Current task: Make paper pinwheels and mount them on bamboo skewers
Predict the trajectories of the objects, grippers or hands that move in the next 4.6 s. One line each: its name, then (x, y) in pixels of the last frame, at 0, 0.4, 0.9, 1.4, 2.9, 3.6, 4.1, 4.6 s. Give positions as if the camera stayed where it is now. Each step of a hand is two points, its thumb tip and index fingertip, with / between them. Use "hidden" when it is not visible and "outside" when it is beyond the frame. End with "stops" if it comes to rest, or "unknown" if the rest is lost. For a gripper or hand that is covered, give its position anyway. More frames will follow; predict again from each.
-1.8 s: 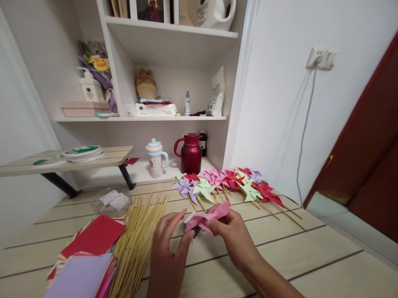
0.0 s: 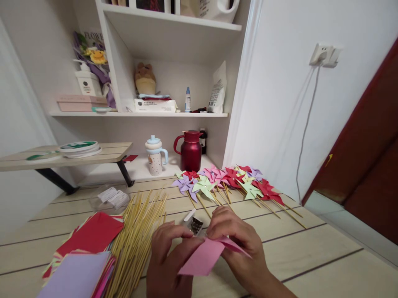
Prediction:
pink paper pinwheel: (210, 252) (208, 256) (210, 256) (223, 211) (229, 202) (231, 201) (233, 202) (226, 208)
left hand: (193, 250)/(202, 240) (189, 253)/(200, 243) (194, 249)/(201, 240) (106, 228)/(109, 217) (124, 233)/(127, 237) (135, 239)/(133, 240) (134, 237)/(134, 241) (150, 212)/(151, 219)
right hand: (209, 240)/(209, 242) (207, 241)/(204, 244) (211, 236)/(206, 243) (216, 211)/(218, 210) (224, 203)/(226, 196) (227, 202)/(228, 199) (230, 201)/(230, 201) (223, 206)/(223, 202)

